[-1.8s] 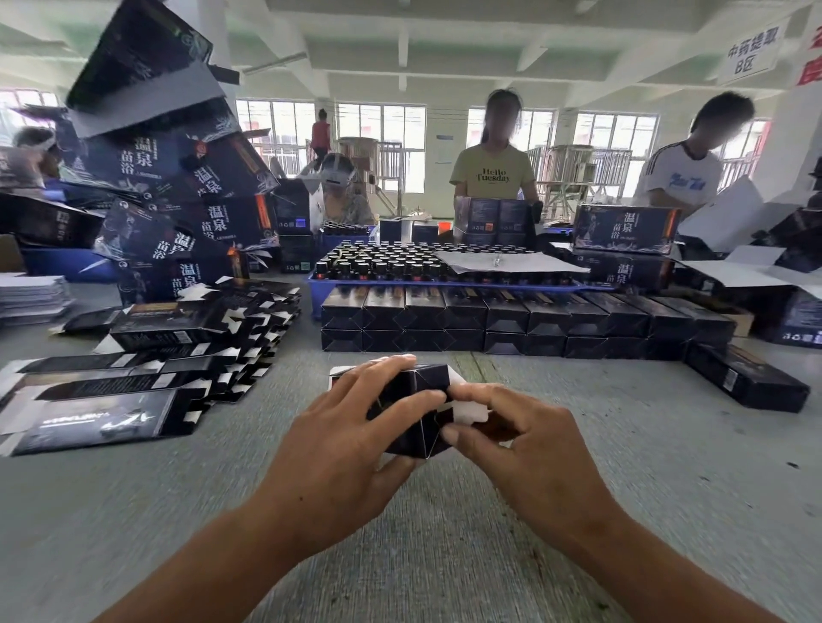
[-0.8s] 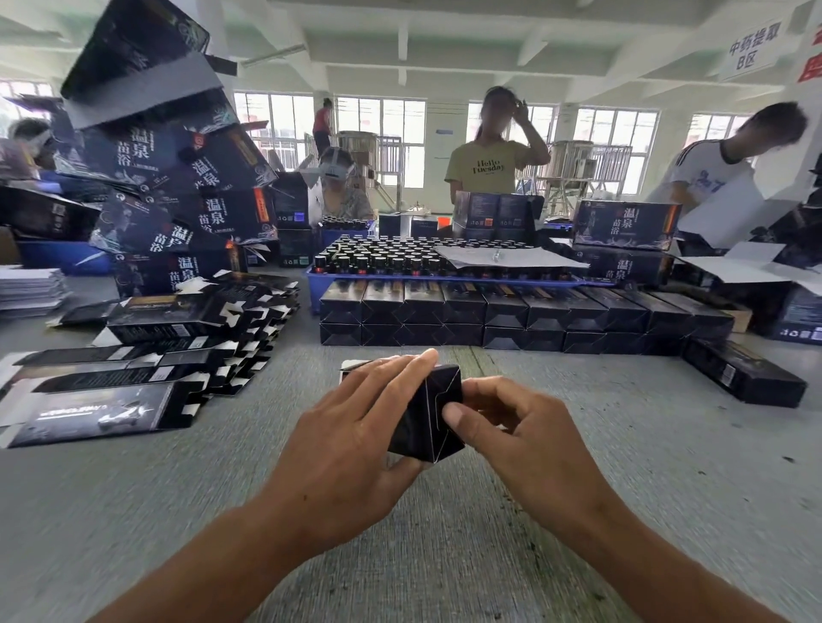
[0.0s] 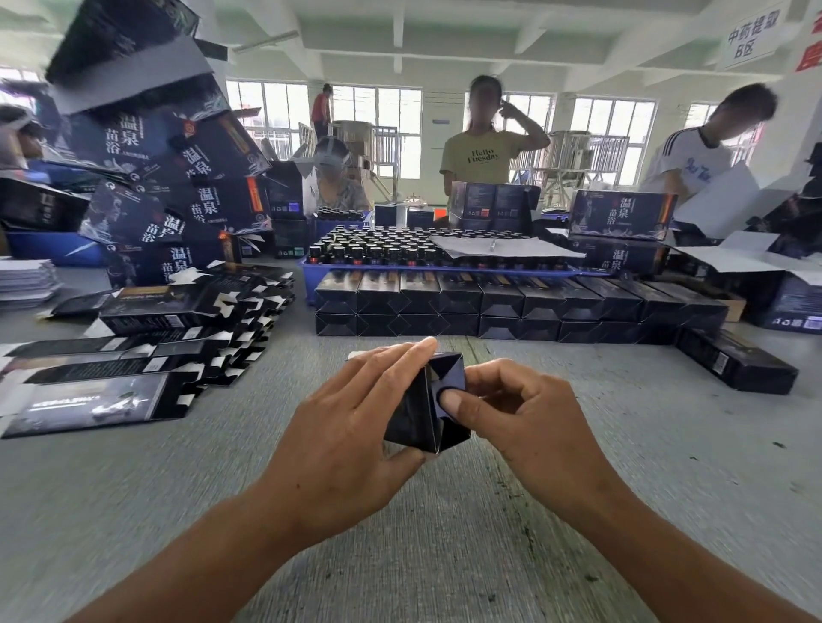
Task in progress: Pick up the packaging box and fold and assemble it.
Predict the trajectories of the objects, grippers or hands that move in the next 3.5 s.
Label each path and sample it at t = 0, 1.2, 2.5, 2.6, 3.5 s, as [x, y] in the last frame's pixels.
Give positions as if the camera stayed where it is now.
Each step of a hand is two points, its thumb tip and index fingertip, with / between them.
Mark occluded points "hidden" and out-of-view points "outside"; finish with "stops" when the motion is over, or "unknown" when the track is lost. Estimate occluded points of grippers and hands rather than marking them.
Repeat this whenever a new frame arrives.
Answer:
black packaging box: [417, 401] [432, 357] [429, 418] stops
left hand: [436, 451]/[426, 339] [388, 362]/[352, 302] [399, 370]/[420, 351] [398, 369]/[414, 348] [400, 364]/[393, 305]
right hand: [443, 398]/[447, 386] [466, 436]/[461, 383] [481, 363]/[452, 337] [480, 365]/[466, 341] [486, 361]/[464, 345]

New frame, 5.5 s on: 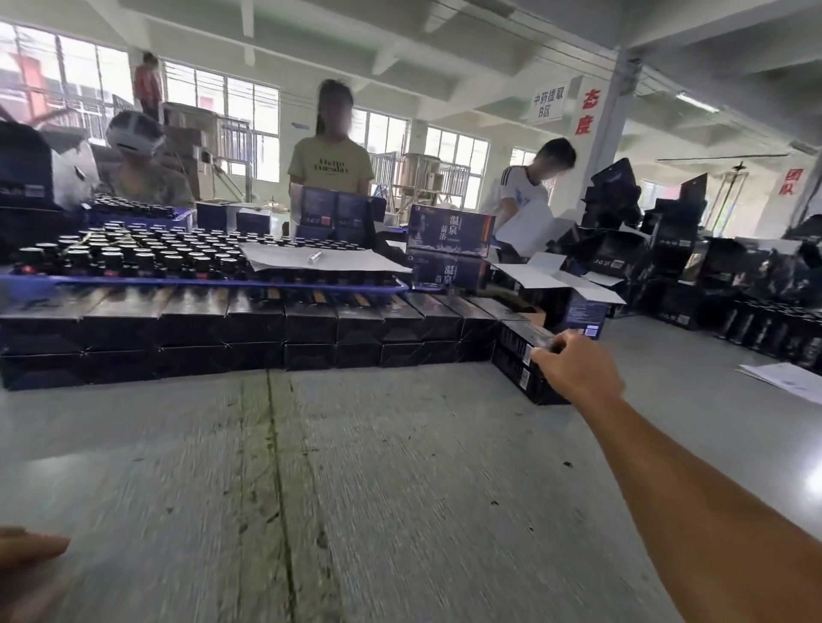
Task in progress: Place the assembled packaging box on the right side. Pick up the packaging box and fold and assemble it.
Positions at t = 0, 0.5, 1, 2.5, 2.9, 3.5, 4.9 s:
black packaging box: outside outside outside hidden hidden [62, 509] outside

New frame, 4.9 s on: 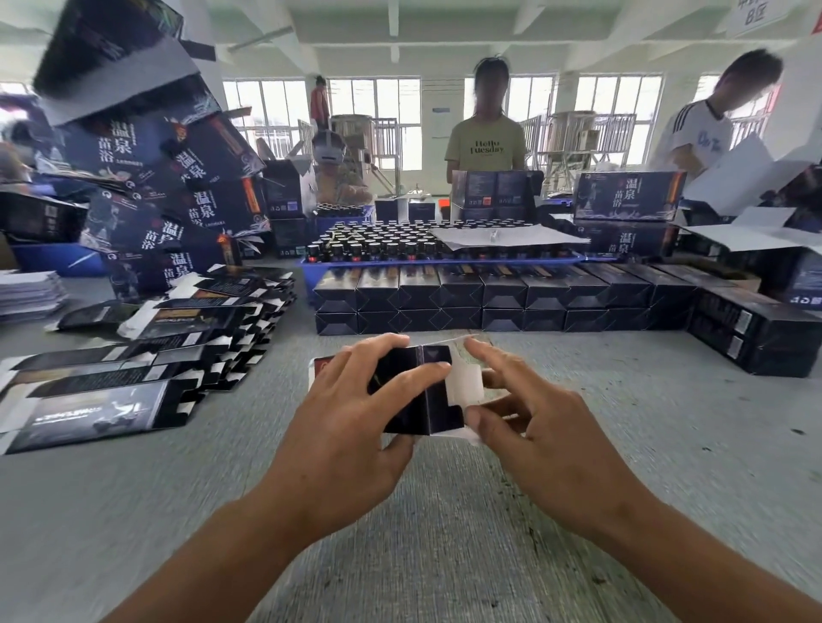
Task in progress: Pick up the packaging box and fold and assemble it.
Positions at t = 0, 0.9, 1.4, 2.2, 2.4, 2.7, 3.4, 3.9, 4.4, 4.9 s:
black packaging box: [405, 390] [406, 389] [413, 395] [435, 404] [432, 403] [424, 404] [442, 411] [445, 428] stops
left hand: [414, 435]/[441, 361] [421, 430]/[444, 367] [426, 442]/[457, 378] [447, 447]/[443, 341] [447, 444]/[443, 338] [442, 452]/[459, 343] [438, 401]/[394, 310] [420, 368]/[431, 342] [423, 369]/[433, 349] [412, 358]/[405, 324]
right hand: [462, 408]/[463, 334] [444, 440]/[444, 352] [456, 411]/[484, 367] [466, 404]/[469, 388] [466, 399]/[467, 379] [444, 415]/[476, 333] [478, 389]/[484, 333] [495, 370]/[473, 331] [492, 361]/[500, 303] [496, 363]/[482, 340]

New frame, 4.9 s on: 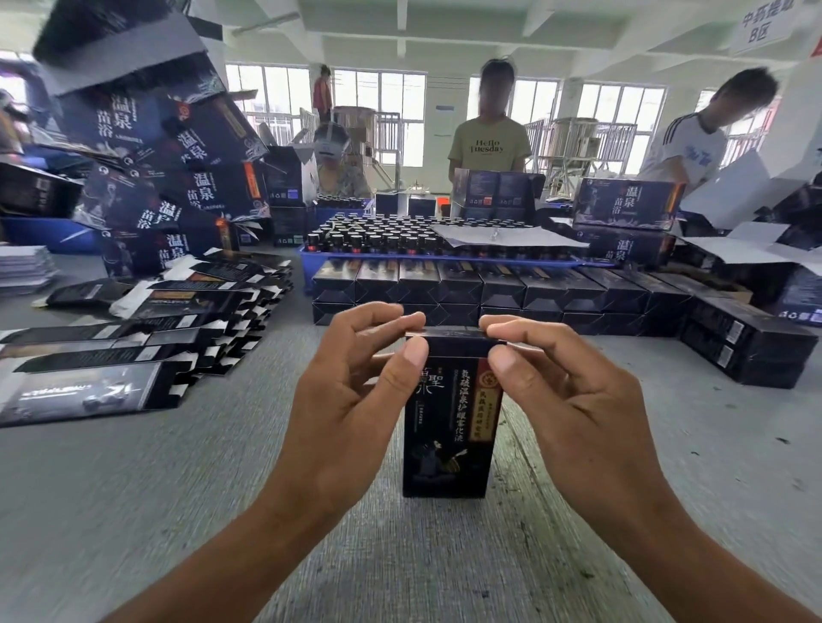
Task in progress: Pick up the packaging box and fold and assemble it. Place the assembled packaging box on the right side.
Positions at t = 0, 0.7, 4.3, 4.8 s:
black packaging box: [448, 419] [448, 419] hidden [687, 348]
black packaging box: [85, 390] [85, 390] hidden [354, 416]
left hand: [418, 347]/[411, 313] [419, 349]/[443, 322] unknown

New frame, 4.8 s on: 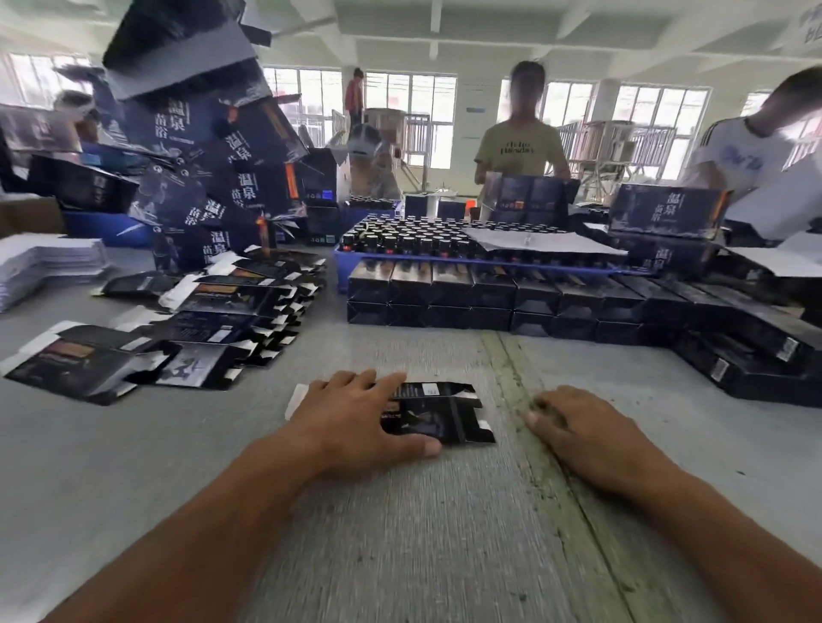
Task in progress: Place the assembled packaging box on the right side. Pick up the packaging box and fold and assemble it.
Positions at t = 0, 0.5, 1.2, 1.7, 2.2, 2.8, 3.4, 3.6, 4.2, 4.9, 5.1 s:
black packaging box: [392, 414] [407, 410] [421, 394] [452, 386] [462, 381] [457, 379] [457, 374] [452, 369] [459, 371] [467, 379] [468, 381]
left hand: [439, 444]/[405, 367] [449, 451]/[409, 363] [456, 431]/[426, 340] [478, 438]/[454, 341] [469, 430]/[506, 355] [477, 432]/[482, 361] [469, 426]/[485, 354] [457, 420]/[474, 360] [472, 426]/[483, 363] [483, 434]/[476, 328] [487, 436]/[478, 329]
right hand: [528, 405]/[531, 392] [530, 407]/[532, 404] [524, 395]/[519, 386] [524, 391]/[521, 381] [517, 379]/[505, 342] [512, 376]/[518, 319] [509, 380]/[491, 343] [482, 424]/[485, 336] [493, 392]/[518, 354] [501, 384]/[502, 365] [502, 384]/[500, 365]

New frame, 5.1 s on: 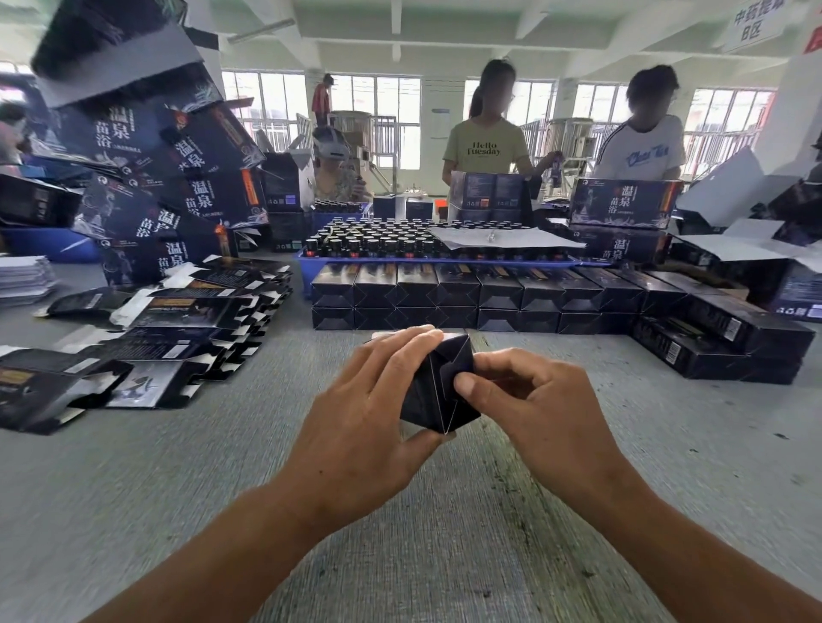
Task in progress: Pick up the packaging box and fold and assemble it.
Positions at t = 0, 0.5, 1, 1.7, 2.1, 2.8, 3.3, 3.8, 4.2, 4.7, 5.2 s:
black packaging box: [426, 382] [431, 386] [431, 384] [424, 369] [443, 401] [441, 411] [438, 408] [441, 407] [439, 407] [404, 376] [608, 313]
left hand: [449, 435]/[433, 329] [456, 442]/[439, 333] [448, 433]/[445, 332] [407, 354]/[389, 301] [438, 393]/[401, 302] [411, 343]/[432, 334] [412, 347]/[417, 326] [408, 343]/[426, 305] [416, 355]/[430, 338] [383, 360]/[349, 316] [425, 436]/[427, 400]
right hand: [460, 382]/[457, 363] [461, 383]/[463, 367] [442, 393]/[457, 340] [450, 420]/[449, 372] [472, 367]/[483, 318] [488, 356]/[468, 334] [493, 344]/[474, 313] [492, 345]/[475, 322] [484, 353]/[470, 337] [411, 455]/[426, 377] [615, 321]/[628, 308]

